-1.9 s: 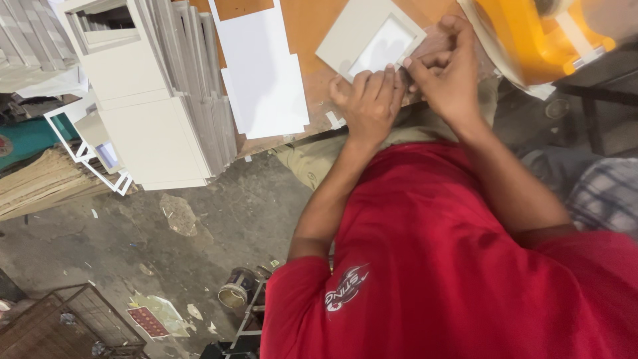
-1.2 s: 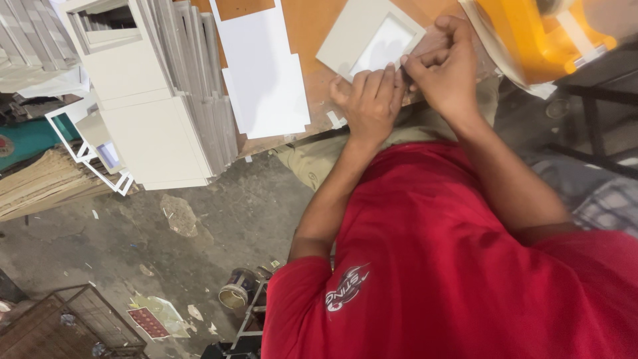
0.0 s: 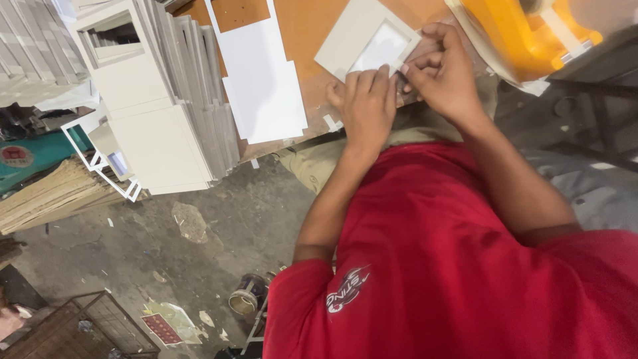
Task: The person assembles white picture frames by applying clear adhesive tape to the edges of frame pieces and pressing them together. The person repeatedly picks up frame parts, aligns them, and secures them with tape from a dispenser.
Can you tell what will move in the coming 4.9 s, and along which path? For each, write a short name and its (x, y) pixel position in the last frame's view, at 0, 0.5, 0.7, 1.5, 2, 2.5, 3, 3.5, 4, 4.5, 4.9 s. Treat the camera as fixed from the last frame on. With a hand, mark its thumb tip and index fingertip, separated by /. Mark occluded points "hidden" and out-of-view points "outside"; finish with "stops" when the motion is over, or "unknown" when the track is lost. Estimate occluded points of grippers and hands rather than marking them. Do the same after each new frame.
folded grey cardboard frame with window: (368, 44) (366, 41) (365, 40) (371, 32) (355, 53) (365, 91) (342, 38) (352, 55) stops
small strip of tape: (330, 122) (330, 122) (330, 122) (330, 122) (330, 122) (330, 122) (330, 122) (330, 122) (334, 121) (352, 134) (375, 122)
left hand: (394, 77)/(388, 66) (389, 75)/(383, 64) (389, 74)/(382, 62) (386, 77)/outside (380, 95)/(332, 35) (394, 142)/(309, 79) (370, 81)/(304, 6) (311, 86)/(302, 58) (322, 125)/(324, 116) (339, 141)/(333, 135) (368, 128)/(363, 127)
right hand: (406, 68)/(426, 30) (405, 66)/(424, 34) (404, 63)/(426, 33) (403, 59)/(419, 31) (396, 81)/(394, 63) (414, 115)/(416, 102) (407, 71)/(411, 60) (403, 88)/(408, 75) (397, 95)/(401, 86) (379, 146)/(377, 112) (383, 129)/(378, 120)

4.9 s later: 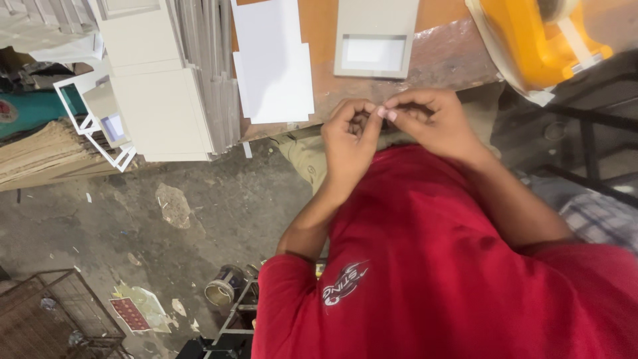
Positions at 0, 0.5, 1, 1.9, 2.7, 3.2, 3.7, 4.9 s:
folded grey cardboard frame with window: (376, 33) (377, 37) (377, 35) (382, 31) (407, 88) (372, 50) (368, 39) (376, 37)
small strip of tape: (384, 111) (428, 50) (414, 35) (404, 40) (406, 136) hidden hidden hidden
left hand: (380, 110)/(375, 109) (399, 70)/(342, 38) (404, 60)/(351, 9) (406, 65)/(354, 6) (403, 152)/(365, 53) (341, 94)/(394, 22) (349, 95)/(376, 2) (350, 91)/(377, 7)
right hand: (392, 115)/(388, 106) (433, 52)/(436, 41) (419, 33)/(443, 0) (411, 36)/(437, 0) (437, 59)/(444, 46) (432, 70)/(436, 52) (585, 45)/(593, 45) (629, 78)/outside

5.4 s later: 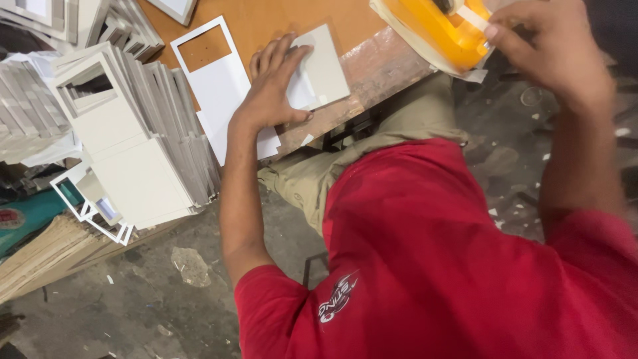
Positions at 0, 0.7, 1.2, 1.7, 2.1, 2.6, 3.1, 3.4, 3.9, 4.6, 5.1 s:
folded grey cardboard frame with window: (313, 69) (313, 68) (300, 68) (307, 74) (306, 79) (312, 79) (310, 71) (309, 76) (327, 108) (310, 82) (313, 84)
left hand: (304, 120)/(306, 48) (305, 121)/(308, 46) (312, 83)/(257, 36) (317, 92)/(287, 42) (316, 97)/(288, 44) (327, 91)/(278, 45) (339, 93)/(283, 51) (340, 98)/(273, 56) (351, 151)/(277, 84) (303, 127)/(323, 56) (329, 136)/(302, 55)
right hand: (494, 32)/(496, 28) (515, 48)/(521, 42) (554, 58)/(561, 44) (362, 92)/(367, 26) (347, 81)/(364, 16) (346, 80)/(364, 15) (347, 79)/(363, 15) (348, 83)/(363, 16) (352, 138)/(418, 40) (357, 86)/(367, 44) (340, 104)/(349, 59)

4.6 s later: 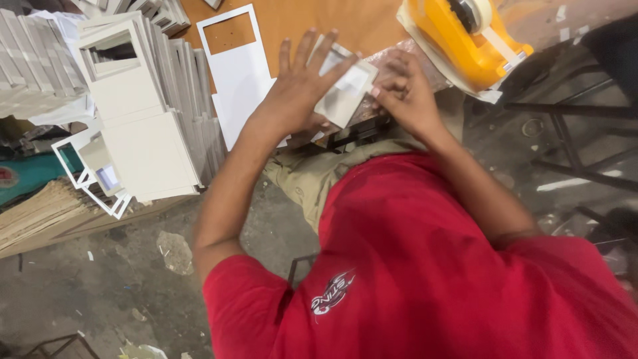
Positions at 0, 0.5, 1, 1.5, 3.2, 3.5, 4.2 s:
folded grey cardboard frame with window: (335, 83) (337, 85) (341, 83) (353, 106) hidden hidden hidden
left hand: (322, 125)/(354, 59) (345, 138)/(332, 55) (363, 117)/(326, 53) (367, 157)/(296, 89) unknown
right hand: (378, 92)/(393, 54) (360, 108)/(374, 66) (362, 110)/(377, 66) (365, 134)/(397, 77) (379, 114)/(386, 85) stops

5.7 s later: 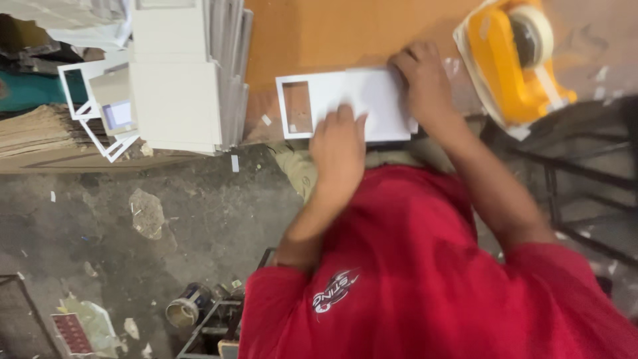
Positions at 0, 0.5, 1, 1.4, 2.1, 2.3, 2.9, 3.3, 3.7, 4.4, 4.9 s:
flat white frame blank with window: (347, 104) (363, 97) (368, 96) (371, 94) (372, 96) (372, 97) (373, 94) (370, 94) (365, 94) (351, 102) (350, 102)
left hand: (366, 118)/(347, 109) (371, 73)/(374, 64) (378, 70)/(378, 60) (379, 69)/(379, 59) (379, 69)/(379, 59) (379, 69)/(380, 59) (379, 70)/(380, 59) (381, 72)/(383, 58) (382, 90)/(389, 81) (366, 91)/(370, 86) (372, 101)/(374, 93)
right hand: (397, 68)/(390, 57) (566, 86)/(572, 71) (567, 97)/(573, 98) (558, 113)/(554, 111) (556, 96)/(571, 84) (556, 100)/(562, 97) (550, 123)/(613, 97) (598, 130)/outside (479, 101)/(521, 69) (468, 100)/(499, 78) (446, 98)/(490, 36)

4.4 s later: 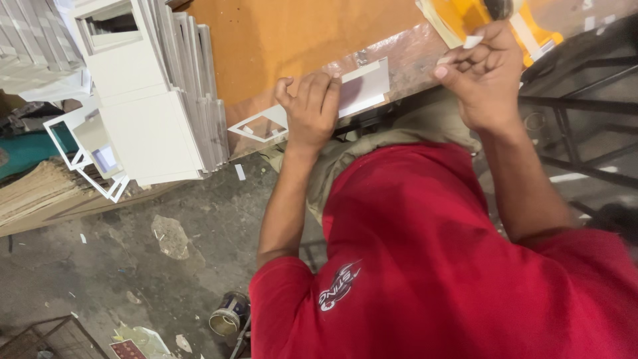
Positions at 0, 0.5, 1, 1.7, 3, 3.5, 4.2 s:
flat white frame blank with window: (312, 105) (313, 105) (312, 106) (312, 107) (325, 92) (326, 99) (344, 102)
left hand: (333, 86)/(334, 81) (341, 95)/(340, 87) (344, 97)/(343, 100) (342, 98)/(342, 111) (320, 54)/(318, 51) (337, 37)/(342, 27) (328, 43)/(322, 3)
right hand: (442, 70)/(472, 40) (417, 75)/outside (398, 82)/(372, 25) (395, 88)/(366, 41) (365, 38)/outside (352, 36)/outside (339, 31)/outside

